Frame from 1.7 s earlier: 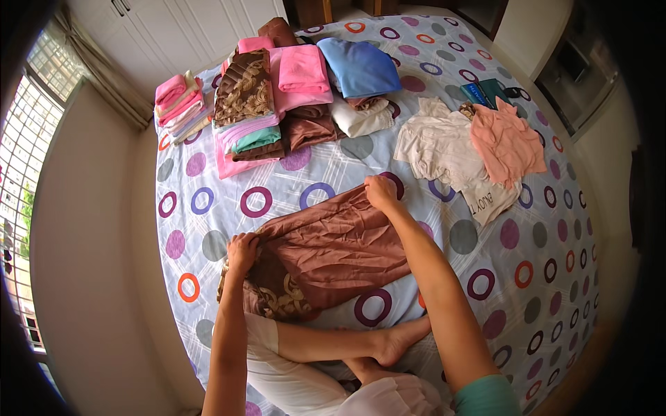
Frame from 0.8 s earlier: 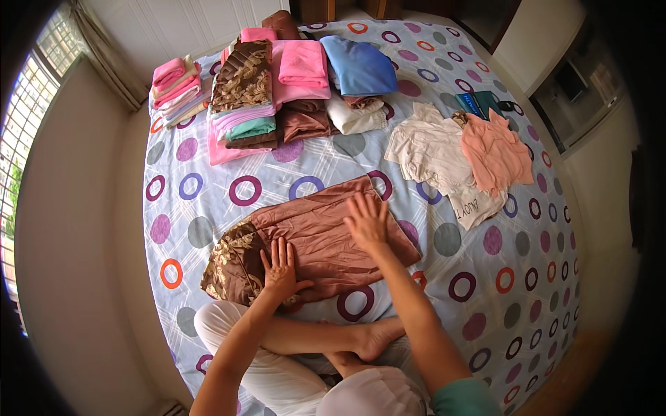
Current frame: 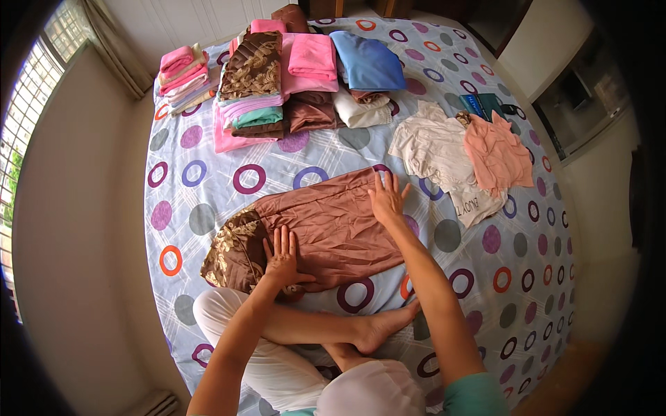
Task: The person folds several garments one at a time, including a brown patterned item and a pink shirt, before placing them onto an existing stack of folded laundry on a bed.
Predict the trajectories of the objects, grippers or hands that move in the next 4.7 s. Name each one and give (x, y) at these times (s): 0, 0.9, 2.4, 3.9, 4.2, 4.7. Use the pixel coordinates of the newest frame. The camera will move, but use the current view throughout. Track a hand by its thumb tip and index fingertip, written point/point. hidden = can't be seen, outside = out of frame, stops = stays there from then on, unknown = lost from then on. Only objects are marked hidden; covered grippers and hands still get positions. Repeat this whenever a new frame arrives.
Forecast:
brown satin cloth with floral patterned panel: (310, 233) (305, 242) (298, 238) (334, 230) stops
left hand: (313, 279)/(291, 233) (272, 243)/(263, 218) (268, 291)/(278, 290) (294, 251)/(287, 227) (316, 245)/(301, 224) (323, 242)/(306, 223)
right hand: (366, 192)/(374, 174) (411, 240)/(416, 232) (271, 257)/(276, 240) (305, 242)/(292, 245) (311, 243)/(300, 249) (353, 216)/(361, 203)

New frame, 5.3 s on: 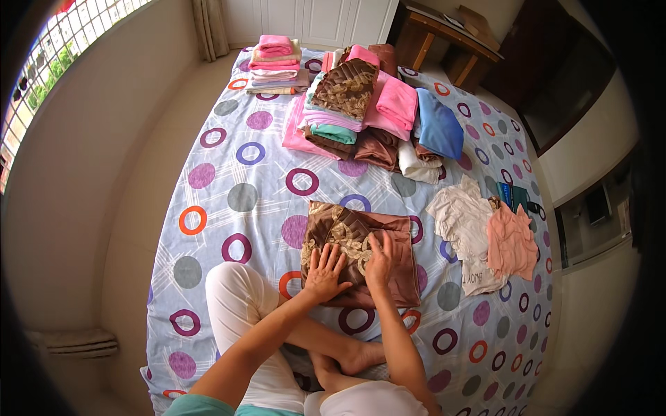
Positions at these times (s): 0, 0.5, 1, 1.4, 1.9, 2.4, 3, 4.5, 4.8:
left hand: (351, 283)/(343, 253) (352, 288)/(343, 257) (353, 288)/(343, 255) (349, 289)/(343, 257) (344, 290)/(337, 255) (344, 291)/(336, 251) (341, 293)/(336, 251) (321, 318)/(337, 284) (322, 318)/(340, 283)
right hand: (375, 251)/(373, 235) (319, 244)/(317, 224) (322, 223)/(327, 206) (316, 248)/(317, 228) (303, 234)/(311, 210) (343, 248)/(349, 230) (341, 261)/(347, 245) (311, 251)/(316, 227) (328, 229)/(338, 209)

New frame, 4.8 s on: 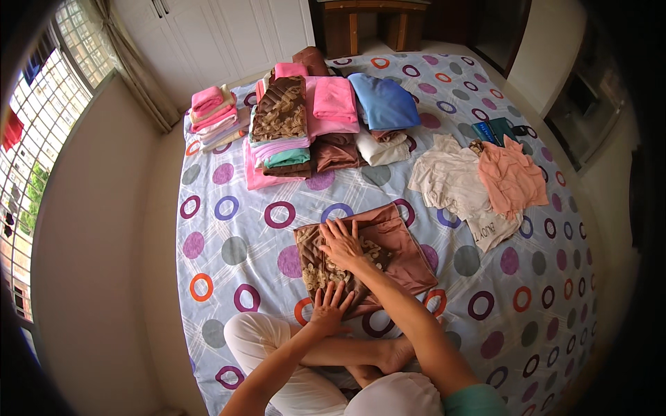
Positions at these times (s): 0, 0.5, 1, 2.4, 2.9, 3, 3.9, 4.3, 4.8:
brown satin cloth with floral patterned panel: (363, 260) (363, 260) (365, 260) (382, 250) (386, 246) stops
left hand: (351, 330)/(353, 292) (349, 315)/(347, 287) (323, 295)/(307, 286) (382, 304)/(375, 277) (398, 308)/(399, 273) (399, 302)/(404, 275) (403, 294)/(407, 275) stops
right hand: (320, 248)/(323, 225) (389, 243)/(397, 225) (338, 266)/(344, 249) (381, 251)/(392, 240) (397, 241)/(406, 227) (398, 241)/(406, 227) (350, 219)/(350, 219) (341, 214)/(341, 213) (367, 236)/(367, 224)

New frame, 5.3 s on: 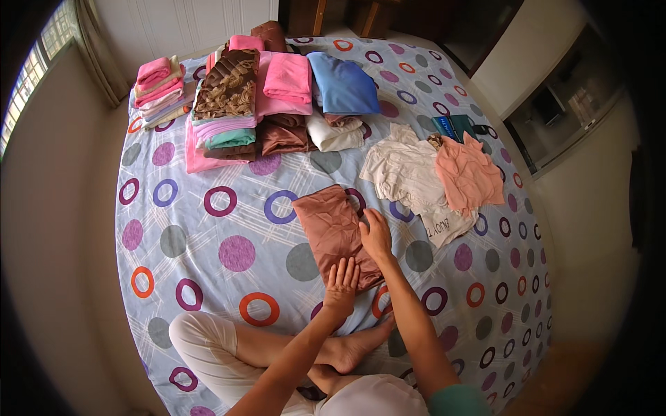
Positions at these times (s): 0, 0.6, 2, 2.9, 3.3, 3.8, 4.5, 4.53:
brown satin cloth with floral patterned panel: (337, 237) (337, 239) (288, 262) (289, 264) (290, 263) (289, 266) stops
left hand: (351, 293)/(357, 266) (338, 283)/(331, 279) (275, 304)/(274, 296) (276, 310)/(274, 305) (282, 311)/(277, 308) (289, 296)/(272, 268) (289, 311)/(264, 268) (288, 312)/(264, 269)
right hand: (362, 224)/(366, 209) (368, 261)/(380, 255) (345, 252)/(345, 252) (350, 259)/(351, 260) (350, 250)/(351, 252) (327, 251)/(327, 239) (313, 234)/(314, 215) (303, 240)/(302, 221)

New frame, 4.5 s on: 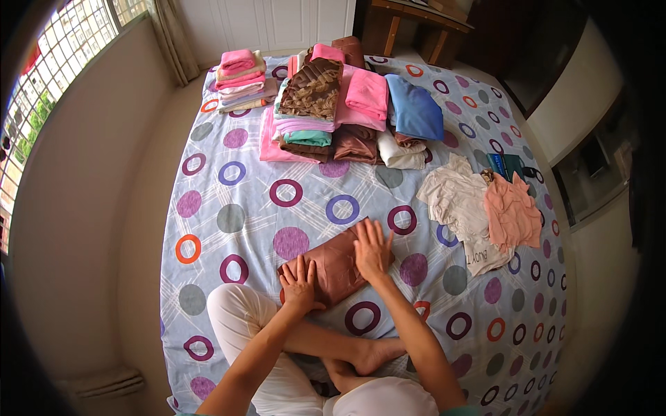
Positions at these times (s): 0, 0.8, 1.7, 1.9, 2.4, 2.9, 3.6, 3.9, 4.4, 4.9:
brown satin cloth with floral patterned panel: (333, 264) (337, 265) (341, 268) (342, 269) (351, 265) (360, 278) (397, 83) (372, 85) stops
left hand: (323, 308)/(312, 263) (311, 315)/(290, 269) (311, 277)/(296, 263) (316, 285)/(304, 276) (331, 280)/(335, 268) (316, 296)/(311, 280) (219, 300)/(199, 288) (216, 302)/(196, 290) (243, 288)/(226, 272) (453, 325)/(448, 354)
right hand: (355, 244)/(359, 227) (326, 265)/(331, 246) (351, 295)/(351, 292) (341, 293)/(345, 292) (361, 288)/(341, 288) (374, 296)/(374, 284) (428, 110)/(423, 88) (397, 115)/(399, 99) (429, 203)/(430, 194) (480, 249)/(485, 238)

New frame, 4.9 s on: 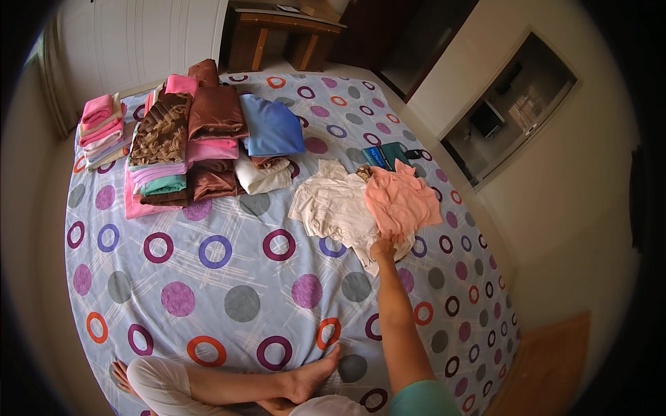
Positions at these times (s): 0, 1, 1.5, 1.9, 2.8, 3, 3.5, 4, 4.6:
peach-pink shirt: (402, 200) (395, 205) (357, 326) (245, 328) (241, 312) (238, 310) (206, 344) (205, 360) (241, 399)
left hand: (361, 342)/(372, 365) (93, 331)/(90, 325) (272, 307)/(260, 288) (145, 321)/(146, 317) (164, 308)/(146, 295) (183, 315)/(167, 298) (250, 338)/(250, 322) (286, 344)/(284, 335) (193, 331)/(193, 321)
right hand: (375, 245)/(378, 233) (389, 177)/(388, 172) (242, 302)/(234, 294) (304, 287)/(301, 273) (313, 255)/(318, 254) (292, 282)/(301, 282) (278, 348)/(282, 350) (296, 349)/(287, 331) (356, 317)/(347, 311)

